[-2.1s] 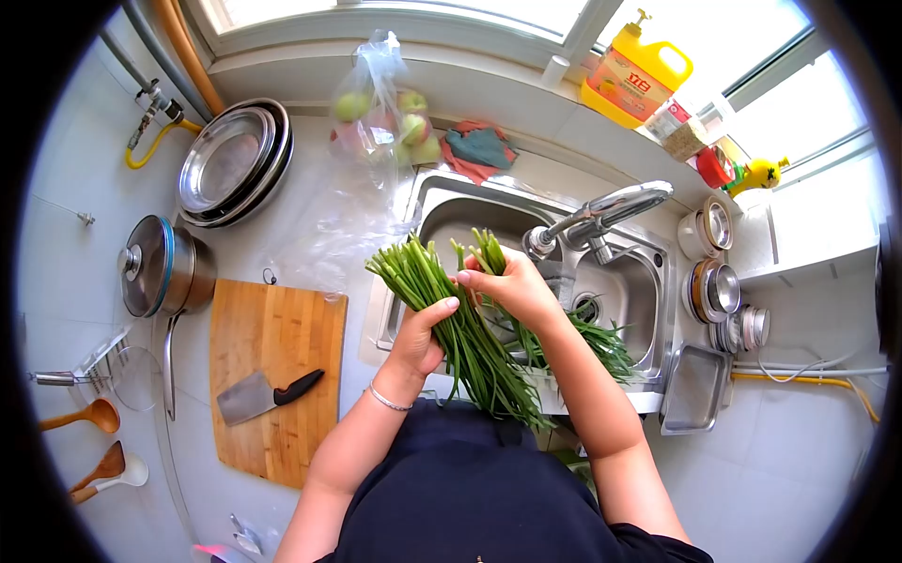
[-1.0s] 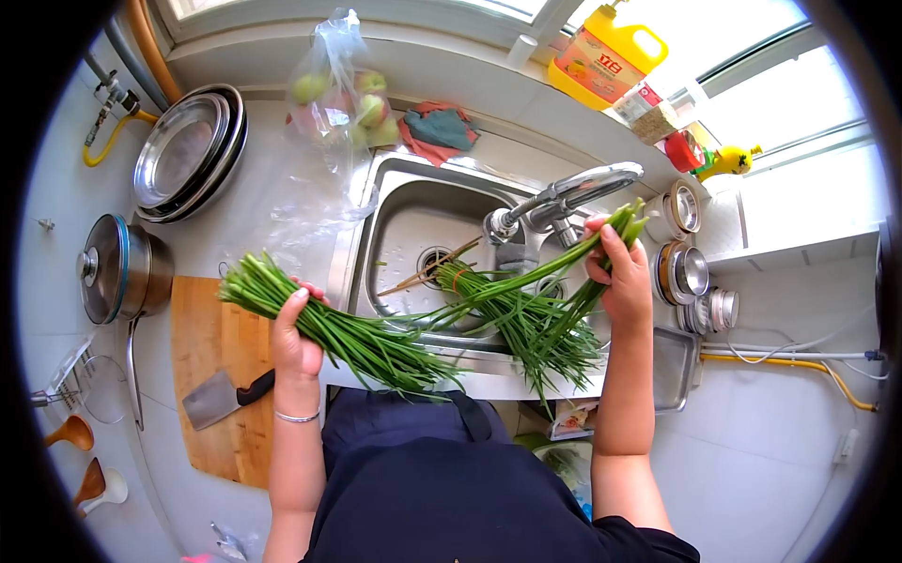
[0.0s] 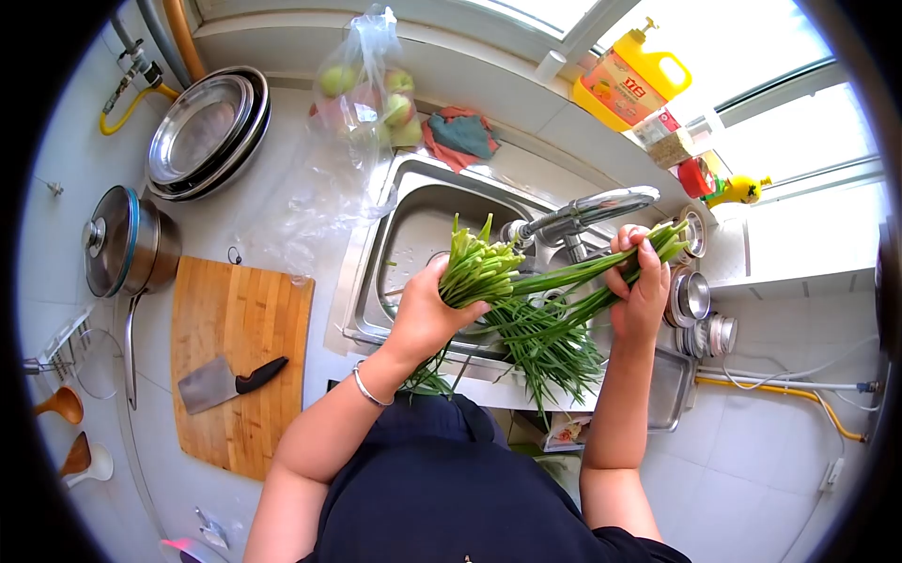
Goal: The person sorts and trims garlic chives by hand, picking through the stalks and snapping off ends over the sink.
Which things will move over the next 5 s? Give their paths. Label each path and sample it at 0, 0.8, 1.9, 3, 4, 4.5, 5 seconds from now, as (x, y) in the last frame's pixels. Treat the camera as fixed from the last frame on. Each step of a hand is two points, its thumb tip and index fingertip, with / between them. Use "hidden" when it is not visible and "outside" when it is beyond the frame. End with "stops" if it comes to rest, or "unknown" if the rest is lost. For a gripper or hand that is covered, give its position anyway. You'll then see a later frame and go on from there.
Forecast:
large bunch of garlic chives: (454, 303) (437, 293) (407, 299) (426, 308) (383, 302) (408, 309) (417, 311)
medium bunch of garlic chives: (599, 279) (568, 343) (586, 315) (506, 282) (584, 291) (503, 282) (466, 280)
left hand: (483, 304)/(478, 272) (457, 284)/(453, 265) (424, 269)/(416, 251) (437, 292)/(434, 265) (377, 276)/(372, 249) (405, 287)/(405, 254) (427, 294)/(430, 261)
right hand: (645, 242)/(634, 237) (564, 333)/(562, 327) (577, 297)/(581, 286) (480, 244)/(480, 246) (616, 227)/(609, 226) (469, 261)/(476, 254) (419, 278)/(430, 268)

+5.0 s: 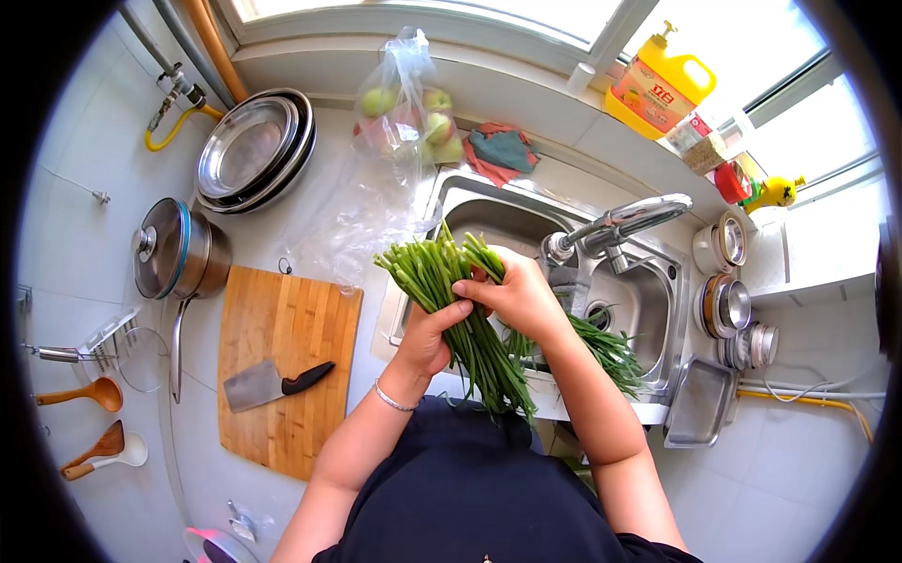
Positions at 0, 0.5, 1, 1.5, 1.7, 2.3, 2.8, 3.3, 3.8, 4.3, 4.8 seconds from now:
large bunch of garlic chives: (458, 318) (455, 321) (415, 317) (384, 322) (378, 322) (465, 309) (482, 317) (489, 313) (465, 305) (462, 300) (459, 297)
medium bunch of garlic chives: (505, 289) (512, 297) (551, 290) (633, 297) (641, 297) (643, 289) (645, 288) (638, 292) (663, 305) (666, 322) (670, 334)
left hand: (468, 302)/(471, 271) (467, 302)/(469, 274) (412, 290)/(407, 278) (344, 275)/(343, 277) (345, 277)/(340, 273) (497, 307)/(499, 290) (527, 326)/(530, 309) (531, 322)/(528, 307) (491, 288)/(487, 276) (488, 283)/(482, 276) (484, 283)/(482, 265)
right hand: (460, 287)/(470, 277) (470, 276)/(475, 273) (558, 236)/(552, 238) (705, 251)/(697, 247) (718, 257)/(711, 252) (741, 255)/(733, 258) (735, 252)/(727, 254) (722, 256)/(713, 258) (752, 316)/(743, 314) (776, 313)/(770, 312) (780, 313)/(776, 317)

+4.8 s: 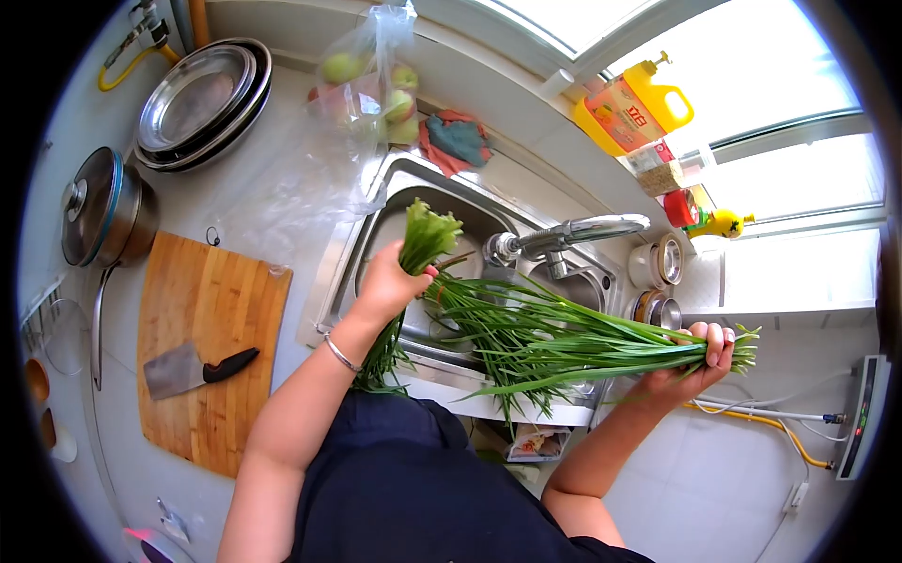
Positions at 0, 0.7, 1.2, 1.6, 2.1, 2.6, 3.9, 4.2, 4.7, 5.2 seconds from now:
large bunch of garlic chives: (400, 290) (415, 299) (410, 287) (399, 288) (429, 284) (490, 307) (454, 314) (443, 308) (460, 279) (435, 273)
medium bunch of garlic chives: (620, 349) (618, 349) (629, 361) (627, 352) (573, 334) (545, 334) (556, 315) (559, 317) (522, 341) (515, 331)
left hand: (429, 278)/(429, 259) (449, 292)/(449, 269) (435, 268)/(431, 248) (419, 257)/(418, 238) (460, 278)/(458, 257) (530, 323)/(531, 299) (481, 335)/(485, 314) (475, 318)/(476, 300) (504, 284)/(496, 268) (476, 275)/(468, 266)
right hand: (730, 342)/(725, 345) (734, 340)/(729, 339) (717, 348)/(710, 348) (700, 339)/(688, 338) (619, 311)/(609, 310) (581, 304)/(571, 306) (560, 277)/(542, 270) (562, 282)/(546, 283) (490, 306)/(485, 316) (492, 300)/(483, 302)

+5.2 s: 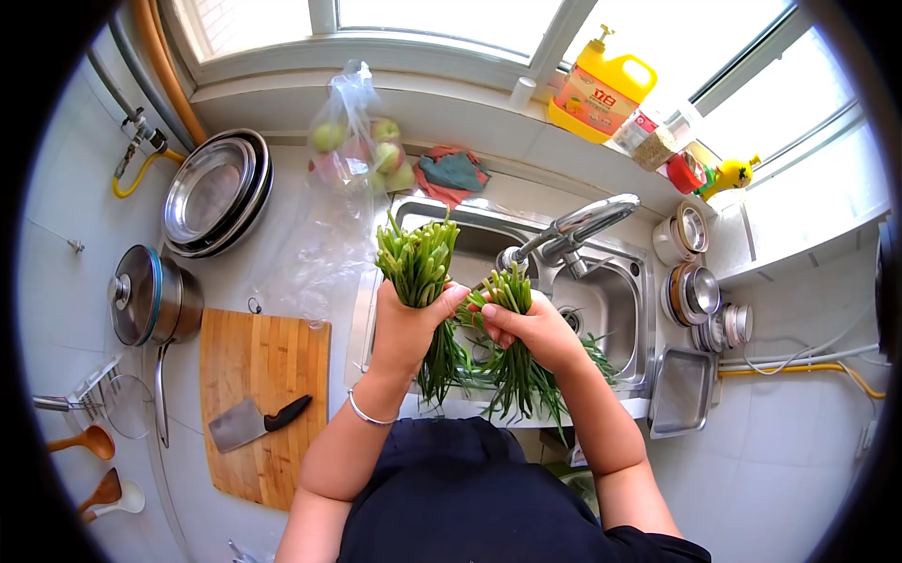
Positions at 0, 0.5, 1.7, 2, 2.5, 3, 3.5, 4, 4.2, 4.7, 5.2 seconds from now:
large bunch of garlic chives: (427, 298) (430, 311) (407, 331) (397, 337) (385, 336) (384, 329) (371, 351) (345, 342) stops
medium bunch of garlic chives: (513, 335) (504, 314) (586, 319) (612, 331) (615, 337) (611, 338) (538, 355) (426, 326) (429, 322) (481, 302) (439, 317)
left hand: (463, 293)/(455, 287) (457, 302)/(451, 300) (363, 289)/(370, 264) (328, 298)/(344, 264) (311, 301)/(325, 263) (344, 286)/(344, 297) (316, 328)/(321, 333) (293, 364)/(274, 347) (346, 290)/(331, 273) (461, 285)/(464, 250) (416, 273)/(423, 264)
right hand: (484, 311)/(480, 315) (481, 303)/(494, 306) (590, 272)/(591, 273) (617, 291)/(624, 288) (619, 297)/(621, 290) (615, 302)/(617, 295) (520, 331)/(520, 320) (394, 287)/(398, 297) (387, 271)/(400, 286) (445, 252)/(438, 272) (445, 275)/(448, 250)

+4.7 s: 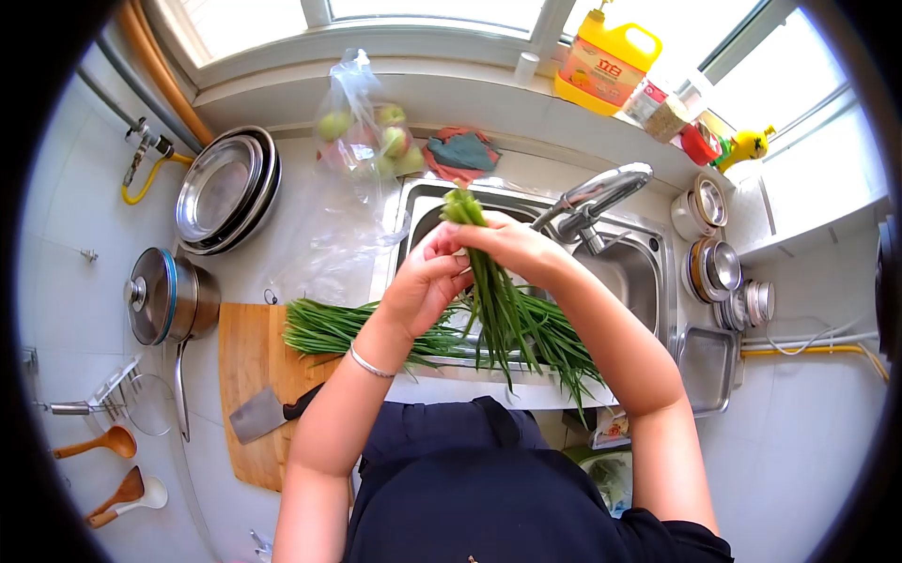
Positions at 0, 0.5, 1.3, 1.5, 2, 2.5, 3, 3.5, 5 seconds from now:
medium bunch of garlic chives: (489, 279) (449, 297) (362, 352) (339, 355) (329, 360) (339, 338) (310, 371) (313, 409) (333, 358)
left hand: (467, 262)/(470, 226) (423, 253)/(431, 243) (265, 298)/(268, 296) (252, 308)/(254, 305) (247, 315)/(248, 314) (256, 307)/(257, 305) (212, 347)/(211, 343) (253, 379)/(254, 381) (312, 315)/(315, 309)
right hand: (449, 229)/(443, 250) (453, 253)/(456, 228) (521, 316)/(514, 305) (498, 309)/(491, 299) (418, 375)/(425, 359) (490, 301)/(497, 297) (504, 303)/(506, 290) (313, 305)/(318, 299) (310, 292)/(313, 289)

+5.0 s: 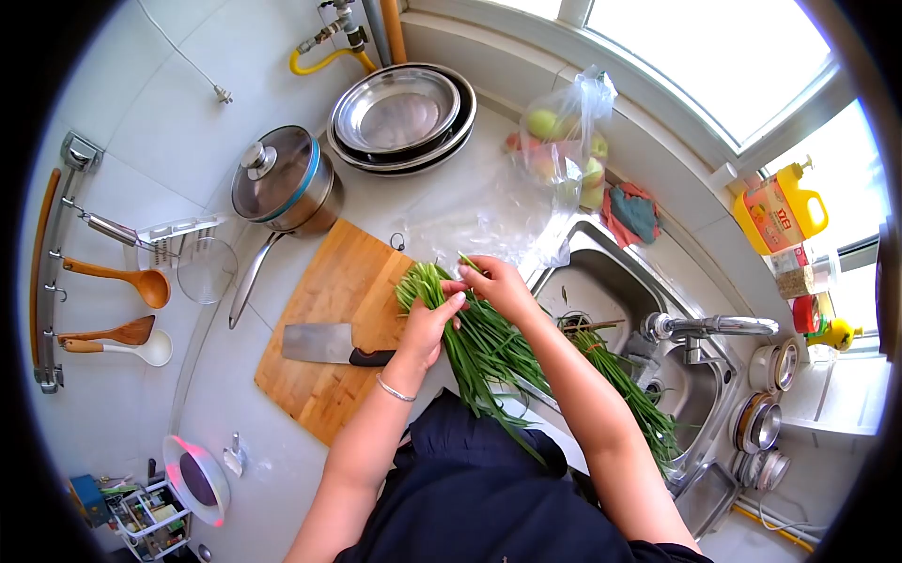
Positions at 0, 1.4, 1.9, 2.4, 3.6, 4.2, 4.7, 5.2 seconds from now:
medium bunch of garlic chives: (458, 345) (358, 371) (461, 350) (605, 379) (614, 374) stops
small bunch of garlic chives: hidden hidden (565, 321) (645, 389) (646, 404) (638, 400) (639, 388) (648, 400)
left hand: (461, 295)/(464, 289) (309, 322)/(314, 323) (465, 308)/(472, 298) (635, 351)/(628, 339) (647, 363)/(641, 355) (642, 363)/(637, 358) (639, 355)/(632, 358) (638, 348)/(632, 348)
right hand: (465, 270)/(463, 266) (430, 271)/(438, 265) (551, 282)/(533, 280) (650, 351)/(637, 346) (648, 375)/(637, 367) (637, 373)/(627, 367) (632, 381)/(641, 368) (651, 374)/(643, 372)

